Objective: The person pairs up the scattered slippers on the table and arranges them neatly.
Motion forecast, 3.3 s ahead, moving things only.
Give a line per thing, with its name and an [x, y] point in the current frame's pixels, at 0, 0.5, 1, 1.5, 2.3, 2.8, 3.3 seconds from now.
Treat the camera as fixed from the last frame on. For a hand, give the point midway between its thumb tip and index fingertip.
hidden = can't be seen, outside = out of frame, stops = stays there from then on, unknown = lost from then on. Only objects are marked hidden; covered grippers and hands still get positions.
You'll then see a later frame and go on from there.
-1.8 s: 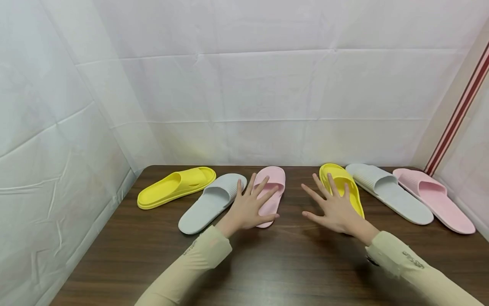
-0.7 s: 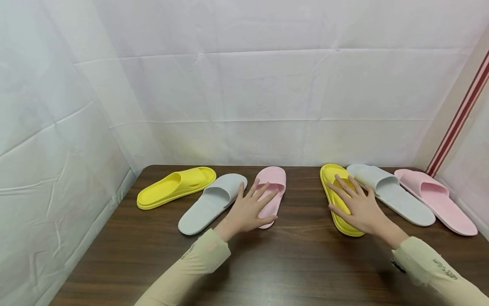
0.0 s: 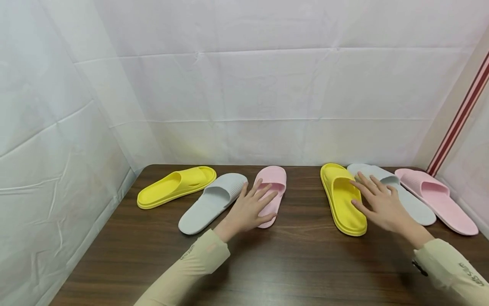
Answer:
left hand: [271, 200] [269, 200] [269, 201] [269, 205] [265, 210] [264, 212] [265, 196]
right hand: [341, 189] [354, 186] [368, 185] [381, 186] [395, 188] [404, 190] [410, 185]

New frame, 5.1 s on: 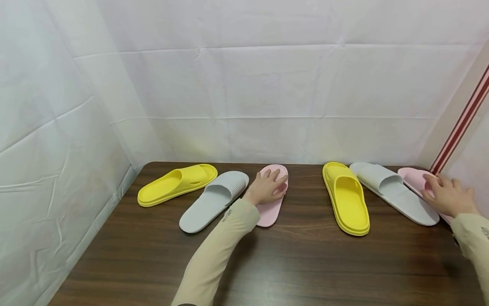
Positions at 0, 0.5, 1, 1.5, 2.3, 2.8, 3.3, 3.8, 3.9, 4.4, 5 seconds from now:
pink slipper: [439, 200] [437, 199] [437, 200] [438, 201] [437, 200] [438, 201] [438, 203] [437, 201] [437, 201] [436, 197] [418, 191]
right hand: [409, 181] [408, 184] [407, 183] [408, 183] [409, 184] [408, 181] [411, 182] [408, 182] [408, 181] [408, 176] [388, 167]

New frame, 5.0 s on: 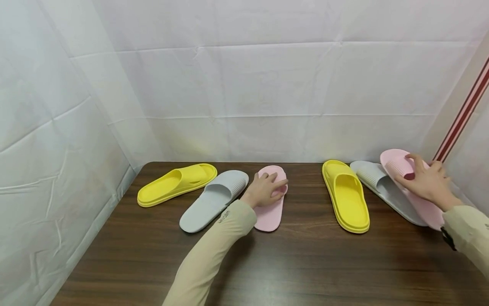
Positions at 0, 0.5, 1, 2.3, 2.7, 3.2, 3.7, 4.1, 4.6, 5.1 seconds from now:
pink slipper: [416, 189] [401, 186] [381, 187] [351, 190] [341, 190] [330, 190] [318, 195] [316, 199] stops
right hand: [387, 165] [373, 162] [354, 163] [329, 166] [320, 165] [310, 165] [300, 169] [296, 173] [295, 175] [293, 175]

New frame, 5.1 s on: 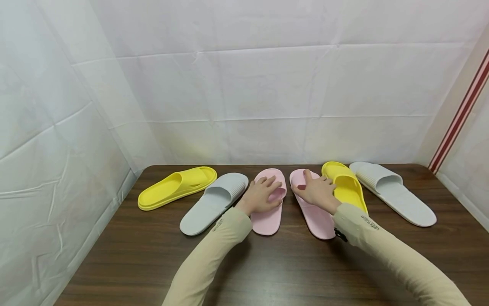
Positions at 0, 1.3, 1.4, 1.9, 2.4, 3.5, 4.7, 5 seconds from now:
pink slipper: [314, 203] [304, 196] stops

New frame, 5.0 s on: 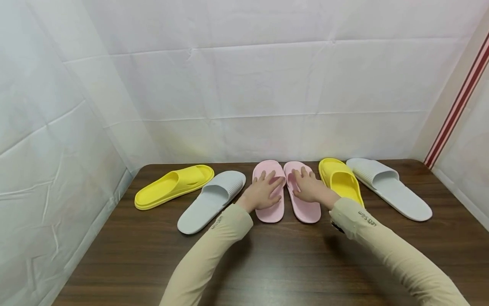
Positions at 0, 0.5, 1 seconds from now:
left hand: [276, 185] [270, 184] [264, 183]

